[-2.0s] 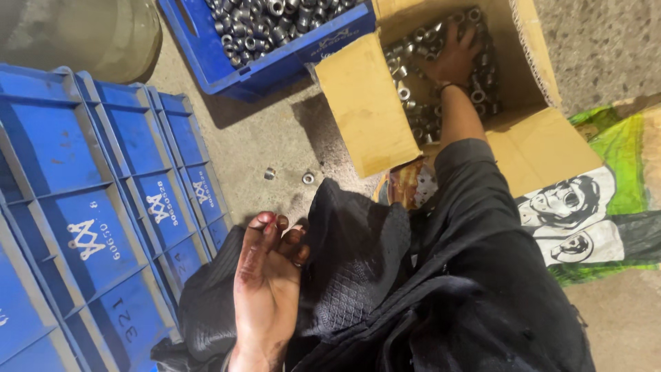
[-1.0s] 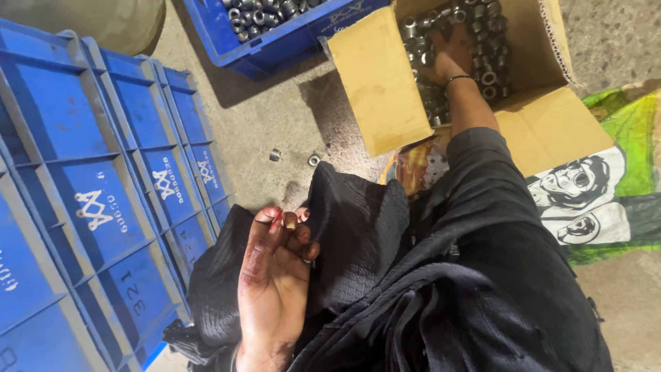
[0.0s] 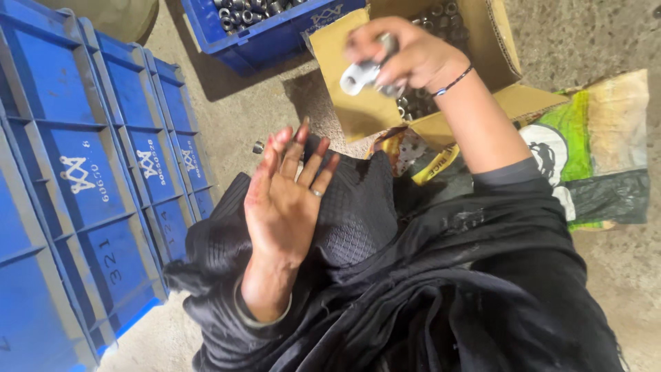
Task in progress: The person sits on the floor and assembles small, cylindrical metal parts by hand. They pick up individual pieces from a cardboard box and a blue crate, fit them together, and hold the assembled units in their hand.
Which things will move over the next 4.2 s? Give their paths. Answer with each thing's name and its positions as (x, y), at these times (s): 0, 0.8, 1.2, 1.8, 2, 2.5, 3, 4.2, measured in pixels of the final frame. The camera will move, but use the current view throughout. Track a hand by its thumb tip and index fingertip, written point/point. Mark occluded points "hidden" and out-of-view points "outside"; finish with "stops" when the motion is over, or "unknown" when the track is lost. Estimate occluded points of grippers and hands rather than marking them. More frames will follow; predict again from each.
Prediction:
handful of cylindrical metal parts: (372, 72) (293, 190) (279, 188) (269, 180) (268, 177) (261, 179) (254, 192) (275, 184)
left hand: (260, 155)/(287, 128) (255, 165)/(283, 163) (236, 167)/(266, 166) (229, 161)/(252, 160) (228, 159)/(253, 159) (220, 164)/(244, 162) (204, 175)/(235, 170) (225, 181)/(249, 160)
right hand: (379, 83)/(386, 58) (357, 96)/(344, 89) (396, 110)/(383, 66) (384, 105)/(374, 69) (382, 103)/(373, 68) (380, 95)/(384, 86) (385, 82)/(381, 65) (290, 131)/(317, 122)

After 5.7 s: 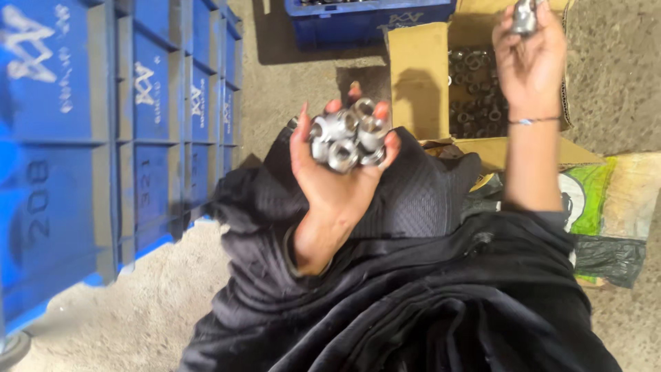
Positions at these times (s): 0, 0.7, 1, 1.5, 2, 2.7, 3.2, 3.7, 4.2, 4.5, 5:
handful of cylindrical metal parts: (347, 137) (345, 158) (337, 162) (342, 164) (341, 163) (341, 162) (335, 158) (336, 166) (334, 152) stops
cylindrical metal part: (525, 17) (435, 160) (426, 149) (422, 152) (423, 156) (416, 157) (409, 162) (425, 158) (435, 160) (428, 168) (416, 180)
cylindrical metal part: hidden hidden (448, 176) (459, 161) (467, 164) (453, 167) (446, 157) (440, 148) (434, 140) (426, 152) (429, 148)
left hand: (300, 114)/(331, 111) (296, 138)/(328, 125) (289, 144)/(319, 134) (292, 142)/(329, 135) (292, 145)/(325, 136) (292, 146)/(327, 135) (282, 144)/(316, 131) (288, 148)/(316, 141) (285, 139)/(313, 125) (284, 141)/(313, 124) (280, 141)/(309, 122)
right hand: (542, 6)/(527, 13) (419, 180)/(421, 164) (407, 169)/(416, 155) (398, 170)/(409, 159) (404, 175)/(416, 159) (395, 176)/(406, 158) (387, 182)/(398, 164) (432, 157)/(443, 159) (453, 166)/(456, 132) (419, 165)/(416, 130) (428, 157)/(413, 122)

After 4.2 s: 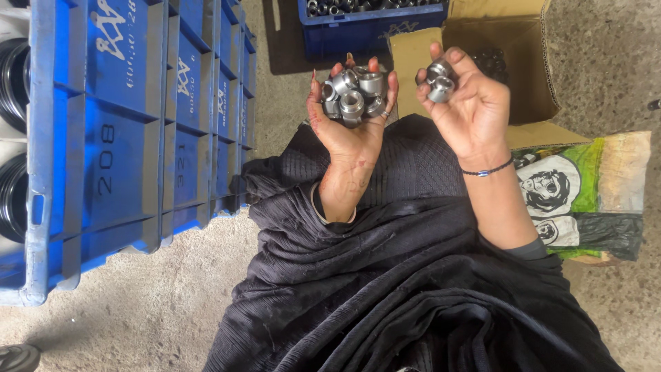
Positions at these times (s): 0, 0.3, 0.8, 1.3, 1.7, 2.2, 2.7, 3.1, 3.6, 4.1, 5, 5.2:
cylindrical metal part: (440, 89) (435, 95) (426, 106) (435, 107) (455, 83) (455, 91) (457, 90) hidden hidden hidden hidden hidden
cylindrical metal part: (438, 70) (432, 83) (435, 74) (430, 75) (429, 77) (423, 79) (425, 81) (425, 84) (424, 86) (423, 84) (417, 88) (421, 92)
left hand: (312, 82)/(337, 70) (312, 84)/(336, 69) (309, 82)/(333, 67) (314, 82)/(339, 71) (320, 78)/(347, 73) (317, 77)/(348, 73) (325, 78)/(356, 76) (317, 77)/(347, 74) (315, 80)/(346, 75) (316, 80)/(345, 76) (310, 78)/(340, 74) (310, 77)/(338, 76)
right hand: (456, 92)/(456, 60) (427, 96)/(423, 65) (435, 76)/(420, 58) (438, 80)/(441, 79) (427, 87)/(433, 82) (413, 88)/(423, 85) (409, 97)/(429, 97) (408, 99)/(426, 98) (405, 103)/(422, 90) (408, 99)/(414, 83) (399, 101)/(405, 86) (399, 107)/(411, 100)

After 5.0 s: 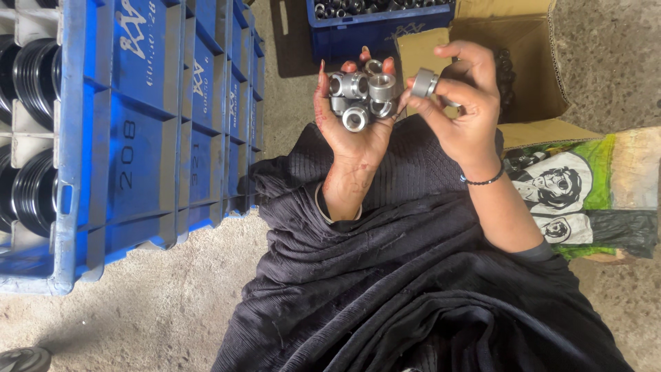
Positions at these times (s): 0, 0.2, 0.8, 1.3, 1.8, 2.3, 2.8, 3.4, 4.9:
cylindrical metal part: (424, 84) (429, 88) (457, 86) hidden hidden hidden hidden hidden hidden
cylindrical metal part: hidden hidden (396, 88) (406, 90) (418, 81) (419, 79) (427, 73) (417, 84) (440, 80)
left hand: (318, 76)/(348, 71) (319, 74)/(346, 74) (329, 73)/(359, 75) (331, 71)/(362, 76) (326, 70)/(355, 75) (320, 69)/(352, 73) (328, 68)/(361, 74) (315, 73)/(347, 73) (314, 70)/(346, 77)
right hand: (407, 97)/(413, 82) (407, 103)/(419, 95) (428, 88)/(427, 69) (397, 106)/(412, 93) (404, 107)/(424, 92) (408, 100)/(421, 92) (412, 92)/(429, 84) (404, 100)/(421, 88) (455, 72)/(451, 66)

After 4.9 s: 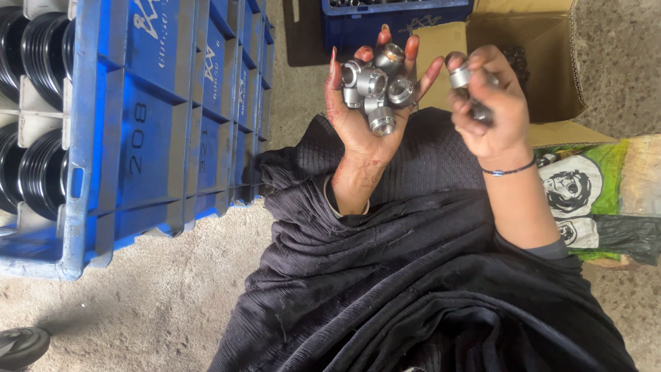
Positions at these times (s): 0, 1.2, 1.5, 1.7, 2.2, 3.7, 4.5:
cylindrical metal part: (400, 92) (419, 85) (445, 74) (449, 76) (448, 76) (453, 80) (461, 82)
left hand: (330, 61)/(363, 69) (333, 66)/(365, 67) (337, 67)/(371, 73) (337, 68)/(370, 72) (340, 66)/(370, 72) (340, 62)/(377, 72) (339, 66)/(371, 74)
right hand: (476, 69)/(473, 62) (411, 103)/(430, 93) (430, 92)/(444, 81) (435, 90)/(446, 80) (455, 74)/(448, 81) (435, 97)/(444, 83) (480, 75)/(468, 87)

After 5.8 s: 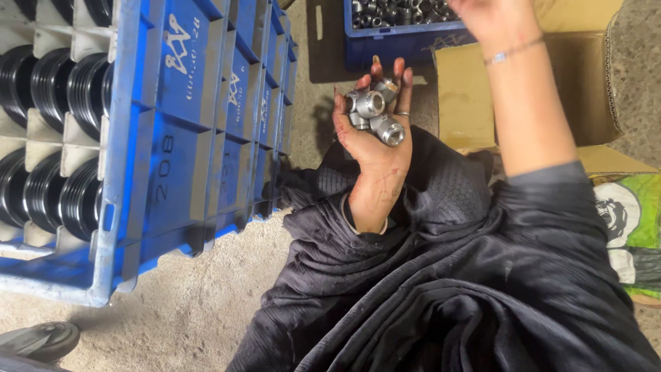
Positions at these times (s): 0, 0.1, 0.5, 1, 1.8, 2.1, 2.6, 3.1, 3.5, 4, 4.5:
handful of cylindrical metal parts: (374, 111) (373, 112) (365, 112) (363, 117) (389, 127) stops
cylindrical metal part: (389, 131) (388, 132) (389, 147) (411, 137) (462, 104) (463, 102) (469, 102) (467, 103) (457, 102) (452, 106) (445, 109)
left hand: (336, 95)/(365, 82) (336, 97)/(363, 84) (324, 95)/(352, 95) (324, 101)/(353, 96) (353, 100)/(385, 108) (355, 100)/(386, 108) (348, 103)/(380, 108) (352, 101)/(384, 109) (348, 103)/(381, 111) stops

